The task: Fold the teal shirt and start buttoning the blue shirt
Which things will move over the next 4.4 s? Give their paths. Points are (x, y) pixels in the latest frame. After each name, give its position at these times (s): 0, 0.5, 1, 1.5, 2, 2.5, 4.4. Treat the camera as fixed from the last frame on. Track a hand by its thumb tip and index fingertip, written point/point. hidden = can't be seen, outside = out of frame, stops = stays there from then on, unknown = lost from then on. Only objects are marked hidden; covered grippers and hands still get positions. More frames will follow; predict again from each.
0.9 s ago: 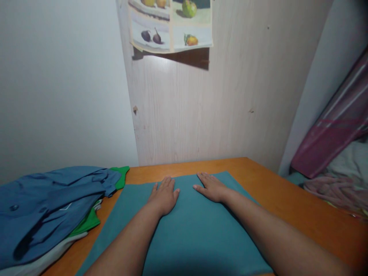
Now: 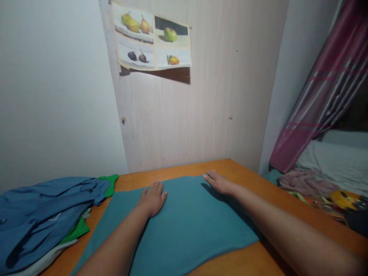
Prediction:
teal shirt: (174, 215) (174, 215) (174, 215) (175, 217) (170, 217) (171, 201) hidden
left hand: (166, 193)/(162, 185) (169, 198)/(165, 189) (127, 254)/(134, 232) outside outside (86, 230)/(90, 231) unknown
right hand: (202, 178)/(205, 173) (223, 186)/(222, 182) (264, 232)/(247, 216) (258, 228)/(245, 218) (251, 221)/(248, 218) (238, 186)/(239, 187) (354, 153)/outside

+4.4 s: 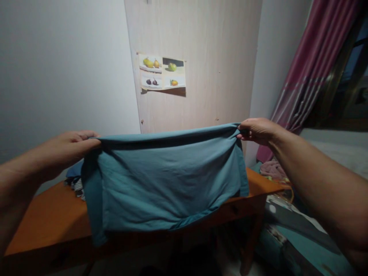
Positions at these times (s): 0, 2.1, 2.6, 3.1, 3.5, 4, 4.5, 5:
teal shirt: (170, 180) hidden (178, 180) (181, 174) (181, 174) (181, 175) stops

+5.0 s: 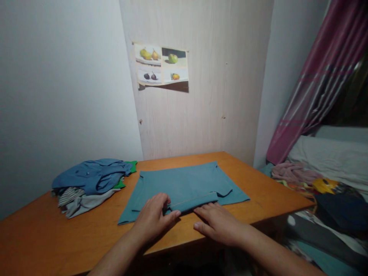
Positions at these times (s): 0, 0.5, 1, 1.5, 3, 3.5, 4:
left hand: (176, 212)/(169, 209) (177, 219)/(177, 223) (175, 224)/(177, 220) (174, 226)/(176, 221) (177, 232)/(177, 226) unknown
right hand: (195, 227)/(191, 213) (196, 228)/(192, 211) (200, 217)/(199, 218) (189, 176)/(186, 175) (169, 177)/(169, 173) (160, 178)/(160, 174) (162, 174)/(161, 169)

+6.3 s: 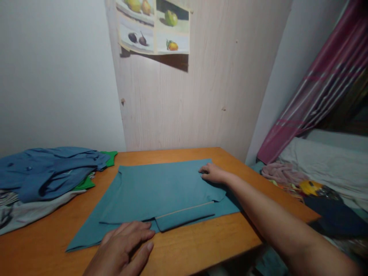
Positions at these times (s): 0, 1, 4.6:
left hand: (151, 247)/(156, 235) (149, 248)/(158, 242) (121, 164)/(120, 163)
right hand: (204, 178)/(200, 174) (156, 206)/(156, 192) (180, 186)/(181, 177)

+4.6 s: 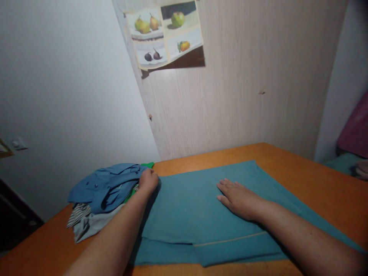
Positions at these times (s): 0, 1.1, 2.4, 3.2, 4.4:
left hand: (157, 174)/(156, 172) (197, 187)/(188, 180) (196, 187)/(190, 178) (205, 193)/(196, 181) (205, 194)/(195, 181)
right hand: (219, 197)/(218, 185) (218, 197)/(217, 185) (224, 185)/(227, 175) (218, 182)/(223, 172) (236, 167)/(246, 163)

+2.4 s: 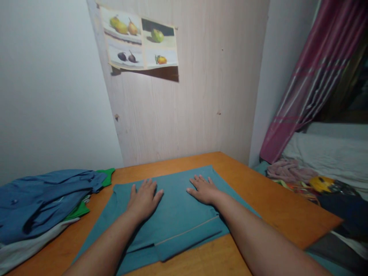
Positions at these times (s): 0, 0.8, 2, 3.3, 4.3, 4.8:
left hand: (163, 192)/(157, 185) (170, 196)/(163, 186) stops
right hand: (188, 188)/(191, 179) (184, 185)/(188, 176) (199, 172)/(207, 168) (211, 176)/(214, 173) (183, 210)/(183, 194) (162, 232)/(166, 205)

